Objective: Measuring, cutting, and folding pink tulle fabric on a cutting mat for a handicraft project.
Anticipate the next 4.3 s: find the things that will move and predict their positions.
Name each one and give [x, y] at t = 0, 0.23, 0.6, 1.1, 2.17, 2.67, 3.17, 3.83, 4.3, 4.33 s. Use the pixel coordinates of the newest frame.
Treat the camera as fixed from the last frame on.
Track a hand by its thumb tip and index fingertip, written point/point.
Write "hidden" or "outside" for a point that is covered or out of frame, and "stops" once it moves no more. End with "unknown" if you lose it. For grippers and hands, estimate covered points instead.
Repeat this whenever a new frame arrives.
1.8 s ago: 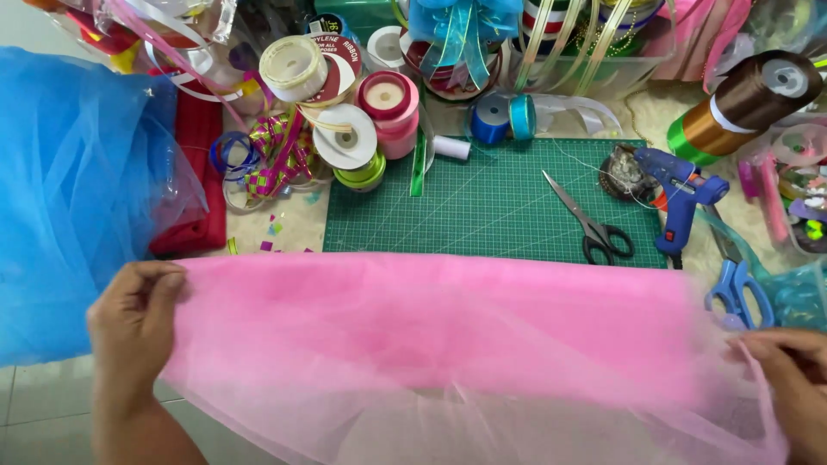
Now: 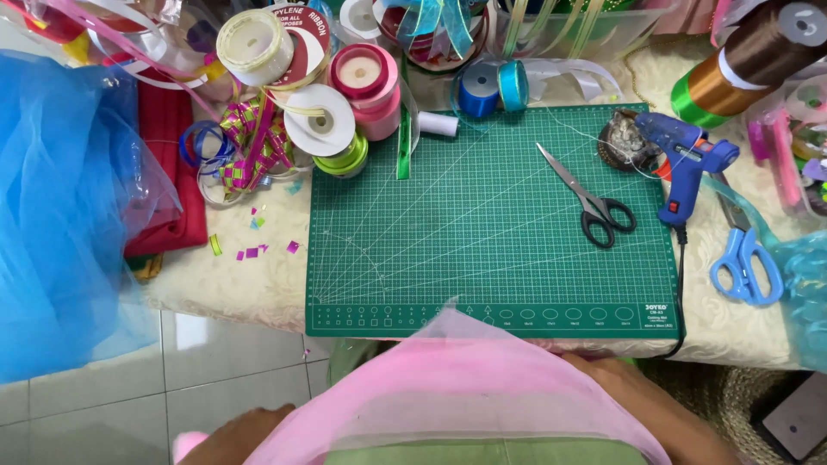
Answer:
pink tulle fabric: [452, 381] [442, 379] [450, 370] [430, 297] [444, 253] [436, 254] [463, 314] [465, 321] [456, 406] [455, 400]
left hand: outside/[277, 457] [305, 398]/[303, 373] [271, 347]/[279, 351] [6, 254]/[33, 263] outside/[17, 129] outside [98, 265]/[107, 271] [84, 278]/[91, 296] unknown
right hand: [557, 384]/[528, 362] [587, 394]/[571, 355] [651, 389]/[642, 381] [807, 222]/[779, 227] unknown

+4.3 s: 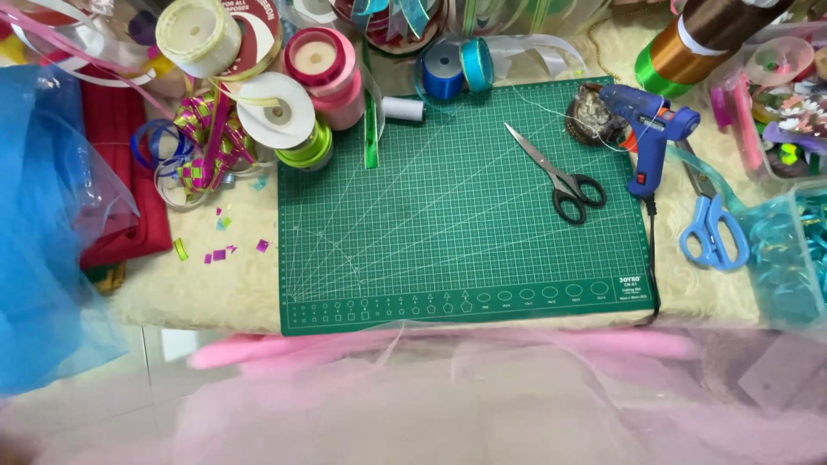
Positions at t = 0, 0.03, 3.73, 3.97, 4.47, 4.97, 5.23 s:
pink tulle fabric: [439, 387] [439, 381] [479, 281] [474, 283] [453, 275] [455, 279] [463, 287]

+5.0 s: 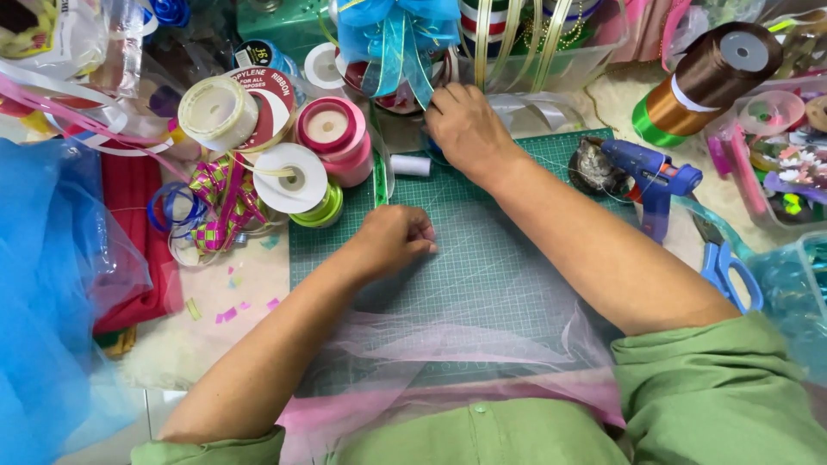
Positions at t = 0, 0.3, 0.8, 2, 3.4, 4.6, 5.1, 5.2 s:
pink tulle fabric: [465, 323] [474, 331] [476, 326] [514, 321] [535, 325] stops
black-handled scissors: [570, 234] [570, 234] [570, 234] [570, 234] [624, 277] [663, 268] [751, 303] [774, 313]
white thread strand: [546, 161] [546, 161] [546, 161] [546, 161] [546, 161] [546, 161] [565, 158] [569, 158]
left hand: [430, 248]/[431, 243] [429, 249]/[431, 243] [421, 251]/[418, 246] [597, 232]/[590, 187] [599, 236]/[595, 235] [588, 232]/[583, 234] [589, 216]/[582, 213] [586, 195]/[578, 197]
right hand: [429, 120]/[434, 119] [487, 172]/[479, 157] [574, 308]/[562, 272] [679, 267]/[708, 236] [669, 300]/[652, 301] [677, 297]/[693, 278] unknown

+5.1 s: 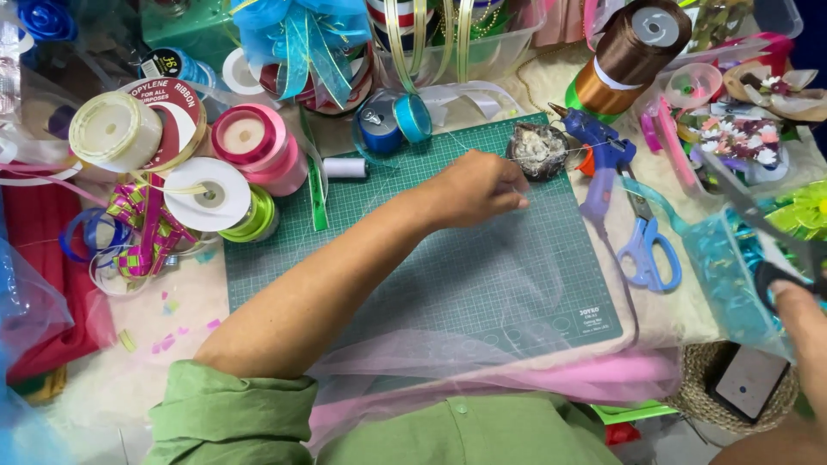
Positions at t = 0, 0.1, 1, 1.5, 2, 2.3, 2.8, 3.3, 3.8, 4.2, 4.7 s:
pink tulle fabric: [472, 316] [476, 317] [453, 331] stops
black-handled scissors: [686, 273] [707, 280] [578, 280] stops
blue hot glue gun: [601, 147] [601, 147] [608, 146] [607, 145] [602, 160] [608, 164] [606, 165] [606, 168] [608, 166] [605, 165] [599, 165]
white thread strand: [499, 143] [503, 142] [538, 134] [502, 129] [468, 132] [463, 138] [542, 146] [548, 143] [432, 155] [428, 158] [427, 163]
left hand: [527, 201]/[521, 198] [522, 180]/[517, 183] [508, 144]/[499, 153] [466, 116]/[463, 120] [397, 125]/[399, 141] [396, 140]/[404, 155] [525, 146]/[519, 146] [526, 139]/[520, 145] [403, 103]/[412, 119] [409, 129]/[401, 125] [406, 173]/[397, 174]

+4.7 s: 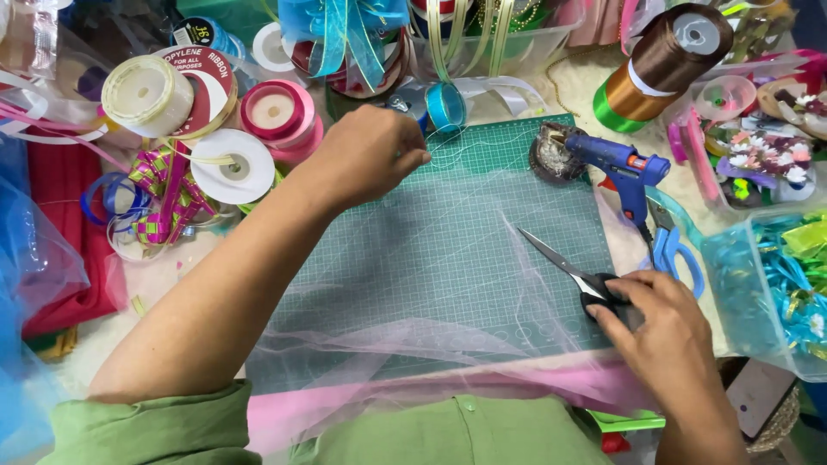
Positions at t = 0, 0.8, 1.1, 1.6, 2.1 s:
pink tulle fabric: [452, 316] [452, 316] [471, 315] [487, 309] [498, 319]
black-handled scissors: [584, 282] [586, 280] [593, 281] [736, 222] [746, 193]
left hand: [431, 156]/[421, 157] [509, 197]/[496, 162] [532, 198]/[513, 187] [533, 214]/[528, 213] [531, 239]/[529, 235]
right hand: [597, 310]/[611, 283] [613, 313]/[621, 293] [612, 309]/[627, 293] [690, 245]/[686, 244] [694, 242]/[706, 230]

